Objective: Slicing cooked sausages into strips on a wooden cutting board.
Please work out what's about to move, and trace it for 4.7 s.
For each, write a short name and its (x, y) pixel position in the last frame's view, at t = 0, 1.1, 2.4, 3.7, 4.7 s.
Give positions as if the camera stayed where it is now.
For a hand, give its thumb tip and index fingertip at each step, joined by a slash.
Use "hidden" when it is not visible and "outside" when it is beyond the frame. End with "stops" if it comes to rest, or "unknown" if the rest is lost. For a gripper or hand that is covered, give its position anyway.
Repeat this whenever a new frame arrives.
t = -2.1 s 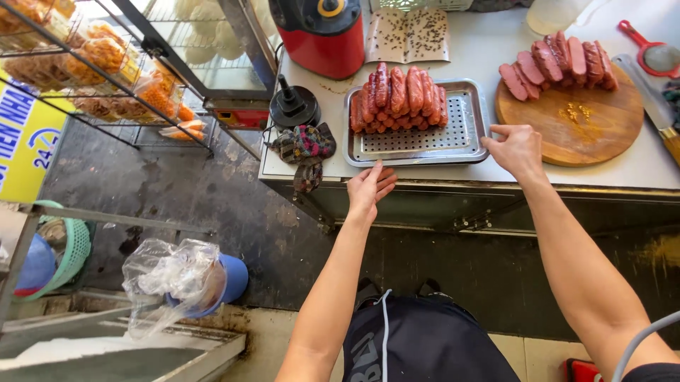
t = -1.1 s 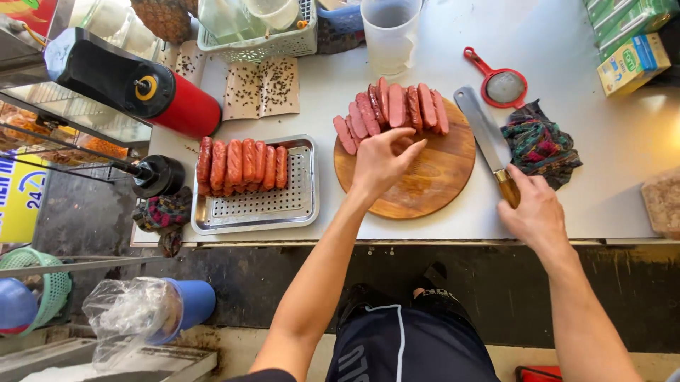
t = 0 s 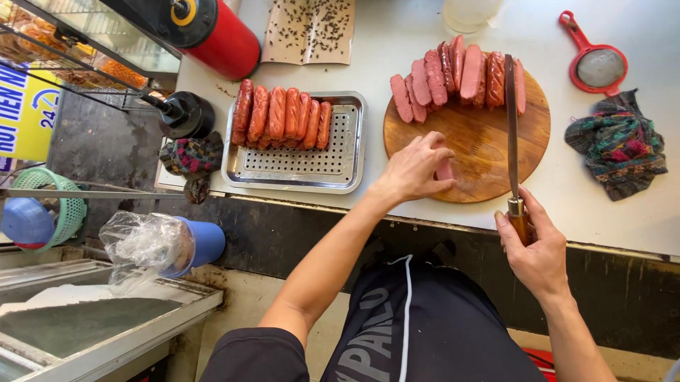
knife with wooden handle: (513, 159) (472, 187) (449, 177) (495, 188) (472, 185)
sausage half: (444, 168) (443, 154) (442, 160) (491, 148) (491, 148)
sausage half: (520, 87) (520, 87) (520, 87) hidden (454, 162)
left hand: (451, 183)/(448, 157) (445, 178)/(440, 152) (434, 181)/(438, 148) (511, 111)/(527, 87) (449, 180)/(447, 153)
right hand: (499, 220)/(517, 188) (473, 234)/(484, 209) (454, 222)/(462, 208) (501, 231)/(506, 216) (478, 232)/(485, 216)

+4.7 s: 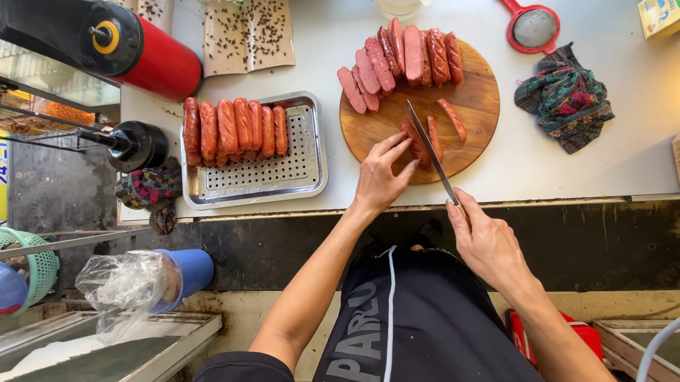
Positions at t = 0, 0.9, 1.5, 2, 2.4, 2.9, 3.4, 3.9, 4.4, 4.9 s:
knife with wooden handle: (437, 164) (434, 177) (420, 156) (449, 154) (436, 169) (448, 164) (444, 168) (484, 170) (432, 164) (423, 162)
sausage half: (416, 144) (414, 147) (409, 145) (427, 130) (442, 132) stops
sausage half: (454, 58) (454, 58) (454, 58) (454, 58) (450, 61) (445, 65) (440, 68) (446, 132) (410, 143) (406, 140)
left hand: (416, 163)/(408, 137) (414, 168)/(411, 138) (412, 167)/(406, 140) (431, 154)/(421, 120) (454, 79)/(472, 27) (464, 64)/(471, 53) (437, 77)/(446, 69) (454, 168)/(455, 146) (414, 168)/(406, 138) (410, 166)/(403, 133)
right hand: (452, 209)/(457, 192) (455, 222)/(459, 205) (434, 197)/(437, 181) (462, 198)/(467, 184) (456, 209)/(454, 193) (465, 206)/(465, 191) (461, 201)/(463, 189) (443, 190)/(445, 175) (449, 209)/(454, 189) (440, 207)/(444, 189)

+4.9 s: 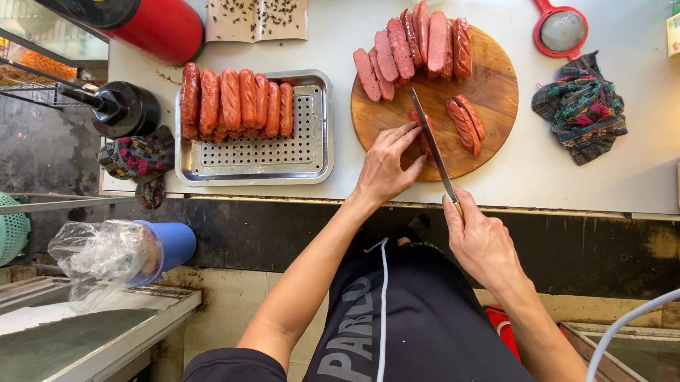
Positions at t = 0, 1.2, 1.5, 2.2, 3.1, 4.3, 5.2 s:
knife with wooden handle: (437, 157) (439, 164) (466, 158) (464, 153) (449, 154) (440, 165) (462, 148)
sausage half: (421, 132) (419, 134) (422, 129) (457, 119) (457, 119) (457, 119) hidden
sausage half: (367, 74) (367, 74) (367, 74) (369, 71) (436, 135) (424, 136) (440, 130)
left hand: (422, 159)/(419, 124) (421, 156)/(415, 124) (432, 153)/(426, 114) (374, 64)/(349, 55) (425, 161)/(425, 130) (425, 163)/(424, 132) (436, 138)/(432, 113)
right hand: (450, 205)/(455, 186) (452, 208)/(457, 193) (470, 207)/(475, 190) (474, 201)/(479, 186) (458, 202)/(466, 185) (448, 210)/(455, 193) (464, 195)/(471, 178)

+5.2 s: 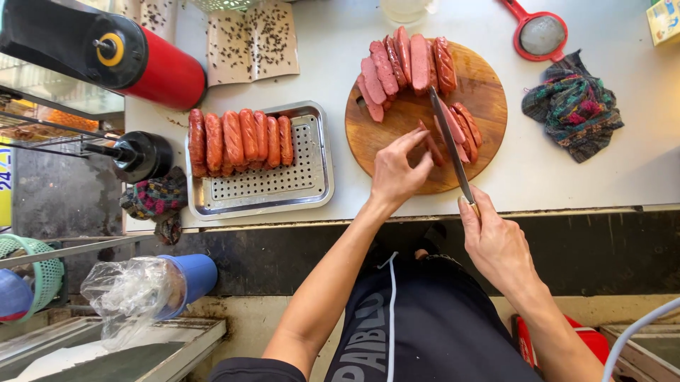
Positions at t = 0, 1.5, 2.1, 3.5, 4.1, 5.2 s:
knife with wooden handle: (456, 159) (442, 167) (436, 161) (421, 159) (447, 164) (431, 167)
sausage half: (370, 98) (368, 102) (416, 145) (407, 145) (428, 147) (428, 147)
sausage half: (373, 81) (373, 81) (373, 81) (373, 81) (373, 81) (407, 148)
left hand: (429, 153)/(423, 129) (377, 120)/(361, 117) (418, 170)/(415, 153) (416, 171)/(406, 143) (403, 131)/(393, 117) (409, 161)/(394, 138)
right hand: (463, 205)/(469, 187) (458, 207)/(462, 190) (449, 201)/(453, 186) (434, 200)/(438, 182) (459, 210)/(465, 193) (446, 209)/(453, 190)

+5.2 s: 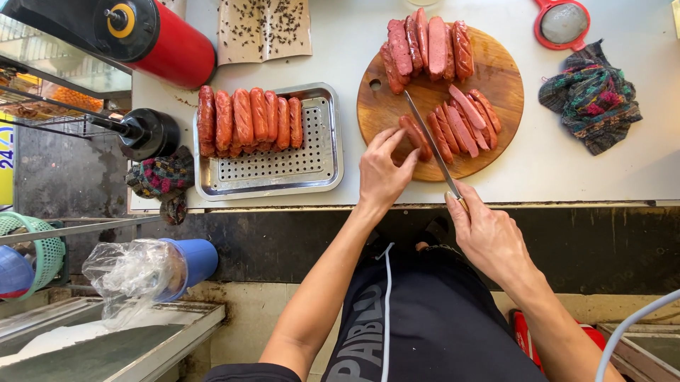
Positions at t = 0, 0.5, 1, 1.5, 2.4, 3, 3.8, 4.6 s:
knife with wooden handle: (439, 158) (430, 157) (433, 165) (437, 157) (437, 166) (439, 162) (425, 153) (428, 165)
sausage half: (462, 51) (462, 51) (462, 51) (462, 51) (459, 51) (465, 66) (407, 138) (406, 138)
left hand: (417, 151)/(403, 127) (417, 157)/(406, 124) (412, 159)/(403, 130) (411, 157)/(401, 129) (462, 73)/(458, 21) (464, 95)/(483, 17) (411, 164)/(404, 131) (408, 163)/(401, 134)
right hand: (453, 201)/(461, 182) (446, 199)/(453, 181) (450, 208)/(456, 192) (448, 197)/(453, 180) (453, 205)/(458, 189) (457, 202)/(458, 189) (442, 195)/(448, 176) (444, 208)/(450, 187)

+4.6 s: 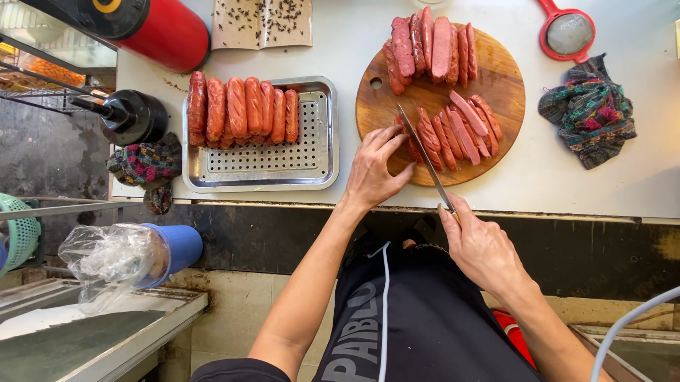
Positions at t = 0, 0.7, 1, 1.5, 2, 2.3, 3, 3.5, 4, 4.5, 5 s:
knife with wooden handle: (431, 170) (438, 154) (456, 152) (446, 165) (426, 177) (420, 169) (415, 152) (406, 148) (415, 164) (401, 143) (428, 141)
sausage half: (410, 140) (419, 141) (421, 129) stops
sausage half: (462, 56) (462, 56) (462, 56) (470, 51) (479, 44) (387, 104) (400, 138) (393, 136) (392, 135) (390, 136) (397, 132)
left hand: (410, 166)/(405, 136) (421, 164)/(406, 126) (416, 141)/(409, 122) (480, 32)/(465, 16) (485, 40)/(477, 27) (389, 126)/(388, 112) (402, 162)/(391, 125) (399, 161)/(385, 123) (397, 160)/(384, 124) (397, 160)/(384, 127) (409, 152)/(396, 112)
right hand: (446, 215)/(452, 193) (450, 205)/(456, 186) (467, 200)/(475, 181) (463, 210)/(465, 191) (438, 209)/(439, 198) (432, 195)/(431, 193) (431, 196)/(437, 180) (424, 193)/(430, 174) (432, 208)/(436, 189) (416, 186)/(421, 163) (439, 186)/(448, 165)

